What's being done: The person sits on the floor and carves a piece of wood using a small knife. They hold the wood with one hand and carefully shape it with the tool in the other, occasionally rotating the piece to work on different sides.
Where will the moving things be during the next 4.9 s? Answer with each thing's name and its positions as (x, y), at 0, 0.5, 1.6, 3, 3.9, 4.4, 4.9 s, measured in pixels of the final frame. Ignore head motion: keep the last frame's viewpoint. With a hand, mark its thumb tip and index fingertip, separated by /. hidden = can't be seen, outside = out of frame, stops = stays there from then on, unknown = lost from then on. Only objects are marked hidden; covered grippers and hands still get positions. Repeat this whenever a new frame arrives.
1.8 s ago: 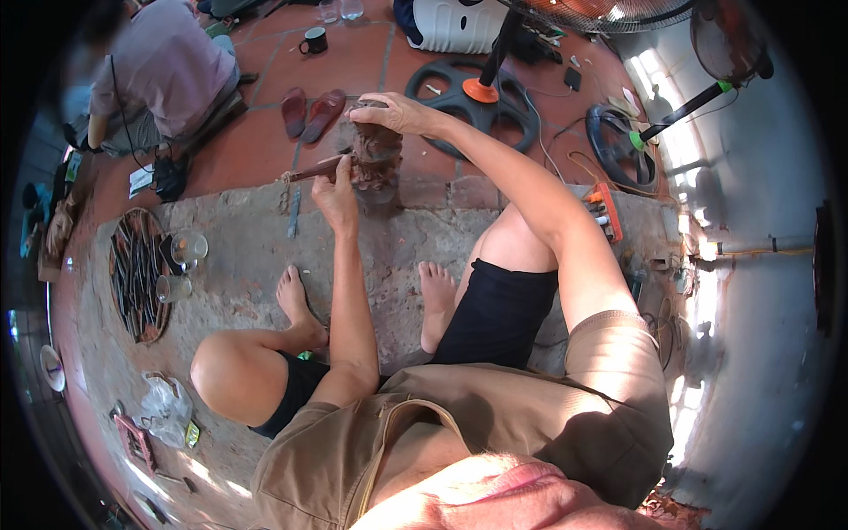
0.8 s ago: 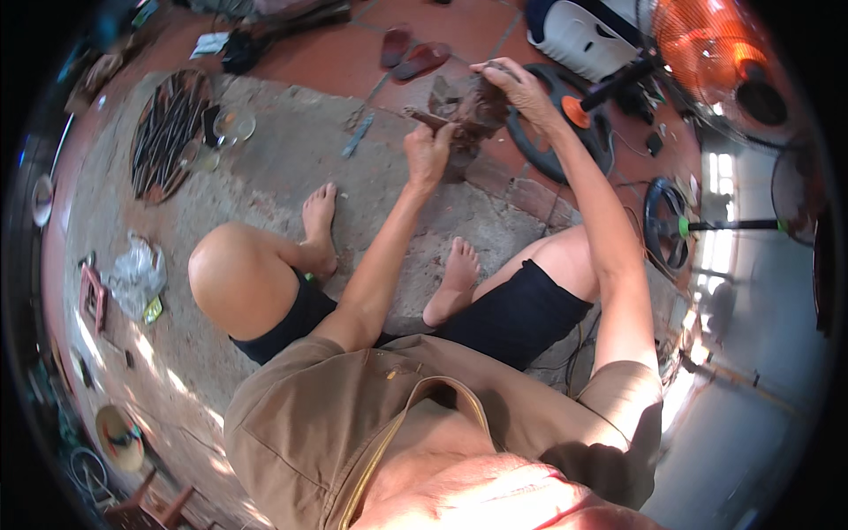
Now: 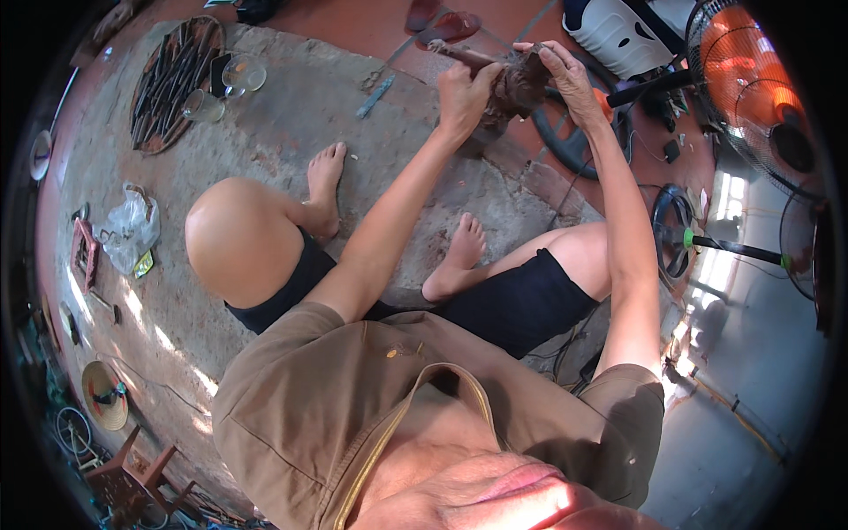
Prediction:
dark brown wood carving: (514, 93) (516, 92) (519, 94) (525, 92) (529, 95) (532, 95) (525, 94)
wooden-handled carving knife: (472, 58) (488, 52) (488, 67) (490, 70) (496, 78) (501, 91) (489, 92)
left hand: (497, 67)/(494, 67) (510, 67)/(500, 67) (502, 75)/(495, 74) (517, 84)/(502, 81) (517, 88)/(511, 84) (520, 99)/(513, 96) (510, 96)/(506, 95)
right hand: (543, 50)/(523, 50) (547, 43)/(520, 49) (548, 48)/(521, 50) (557, 52)/(530, 50) (561, 54)/(541, 59) (562, 55)/(543, 61) (552, 51)/(538, 59)

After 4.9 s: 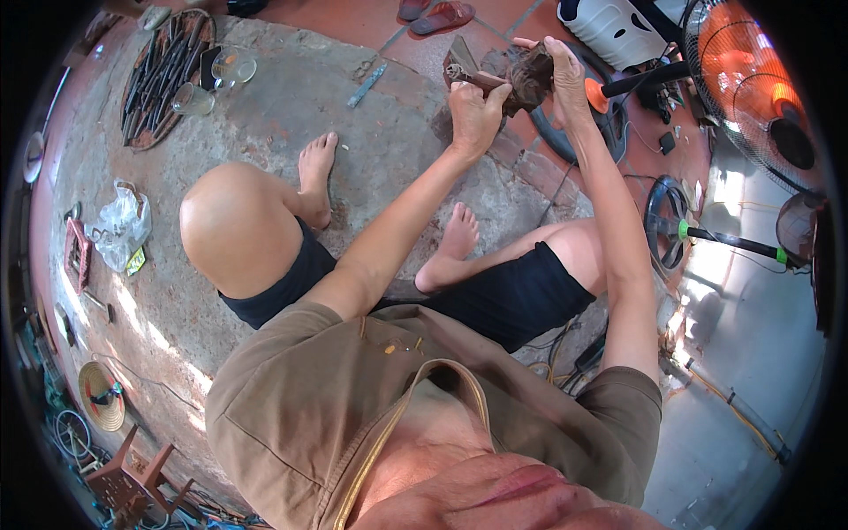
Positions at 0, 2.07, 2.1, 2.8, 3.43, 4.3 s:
dark brown wood carving: (519, 82) (512, 88) (512, 86) (516, 85) (508, 83) (501, 84)
wooden-handled carving knife: (482, 79) (467, 64) (467, 62) (477, 82) (467, 77) (445, 71)
left hand: (504, 84)/(500, 83) (492, 72)/(490, 77) (491, 70)/(488, 74) (498, 86)/(495, 88) (495, 87)/(495, 89) (473, 75)/(474, 80)
right hand: (548, 39)/(533, 47) (542, 46)/(529, 55) (541, 46)/(528, 57) (545, 45)/(534, 55) (542, 40)/(532, 51) (509, 51)/(507, 36)

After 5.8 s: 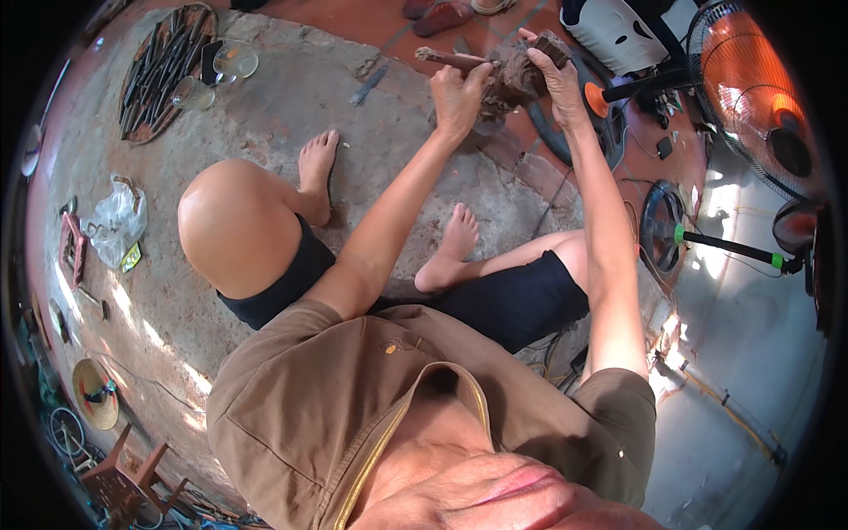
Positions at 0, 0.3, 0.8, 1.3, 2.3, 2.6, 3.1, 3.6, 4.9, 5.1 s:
dark brown wood carving: (514, 79) (513, 81) (510, 84) (509, 81) (507, 78) (498, 84) (498, 83) (497, 76) stops
wooden-handled carving knife: (458, 61) (468, 92) (460, 89) (463, 82) (443, 75) (438, 69) (437, 71) (436, 68) (449, 73) (463, 76)
left hand: (489, 67)/(487, 67) (481, 91)/(478, 91) (478, 90)/(476, 89) (484, 88)/(480, 88) (471, 80)/(468, 82) (468, 76)/(465, 76) (463, 76)/(462, 82) (468, 74)/(466, 80) (477, 75)/(478, 79) (477, 82)/(475, 85)
right hand: (530, 50)/(526, 34) (530, 53)/(526, 38) (533, 52)/(528, 41) (532, 46)/(529, 38) (528, 48)/(524, 48) (512, 50)/(513, 45) (510, 49)/(511, 44) (506, 49)/(508, 51) (519, 43)/(520, 37) (521, 43)/(523, 37)

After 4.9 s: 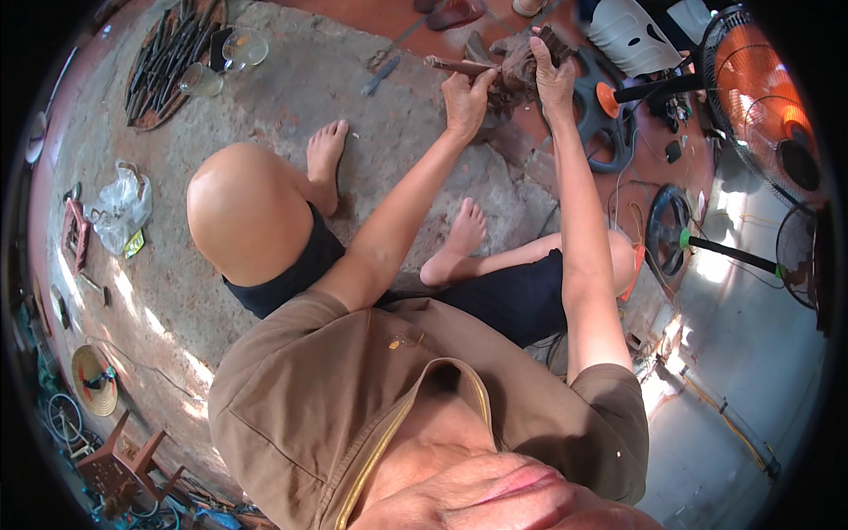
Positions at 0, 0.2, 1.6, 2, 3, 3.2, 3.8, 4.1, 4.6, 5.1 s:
dark brown wood carving: (517, 72) (517, 73) (510, 87) stops
left hand: (490, 71)/(492, 76) (491, 78)/(488, 81) (481, 79)/(474, 82) (489, 79)/(479, 86) (486, 73)/(486, 91) (495, 78)/(490, 89) (492, 73)/(486, 86) (483, 68)/(484, 86) (487, 77)/(482, 90) (491, 67)/(485, 77)

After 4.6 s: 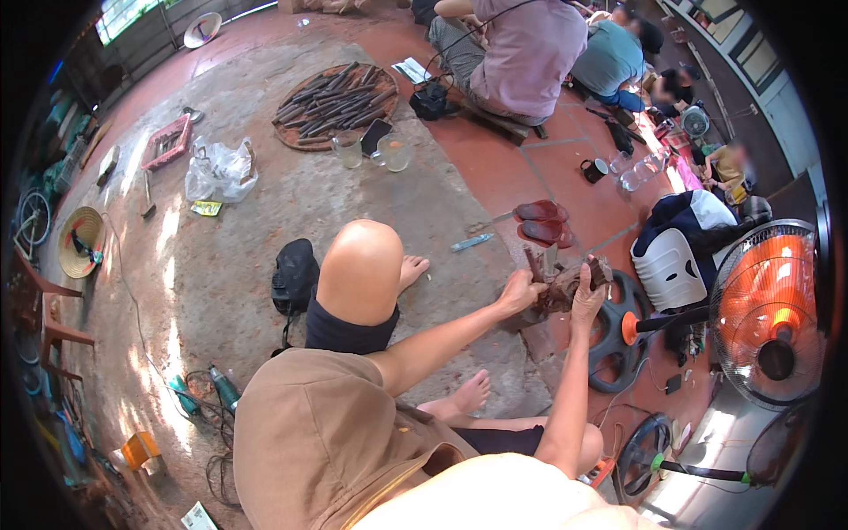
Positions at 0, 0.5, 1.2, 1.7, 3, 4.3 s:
wooden-handled carving knife: (535, 269) (544, 258) (539, 253) (543, 252) (538, 255) (529, 260)
left hand: (547, 279)/(538, 288) (554, 272)/(546, 278) (548, 265)/(550, 266) (549, 265)/(550, 269) (551, 267)/(548, 278) (549, 267)/(546, 281)

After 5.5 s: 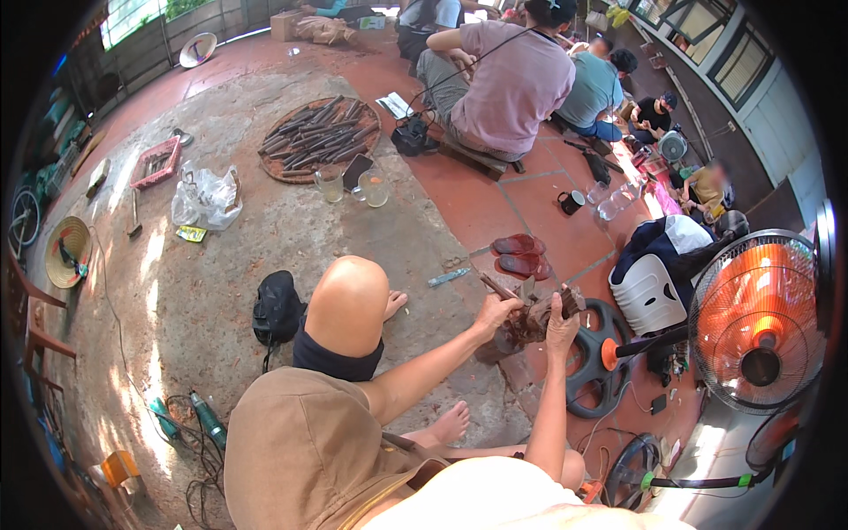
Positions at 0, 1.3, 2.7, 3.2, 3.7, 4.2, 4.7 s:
wooden-handled carving knife: (501, 289) (520, 285) (510, 286) (504, 281) (528, 282) (523, 286) (527, 290)
left hand: (523, 301)/(518, 298) (527, 298)/(522, 302) (522, 296)/(512, 301) (521, 299)/(509, 304) (534, 302)/(528, 302) (531, 309)/(526, 310) (538, 308)/(533, 308)
right hand: (556, 295)/(564, 289) (560, 292)/(564, 286) (557, 293)/(560, 294) (560, 294)/(561, 294) (564, 301)/(566, 288) (565, 305)/(565, 290) (566, 309)/(565, 294)

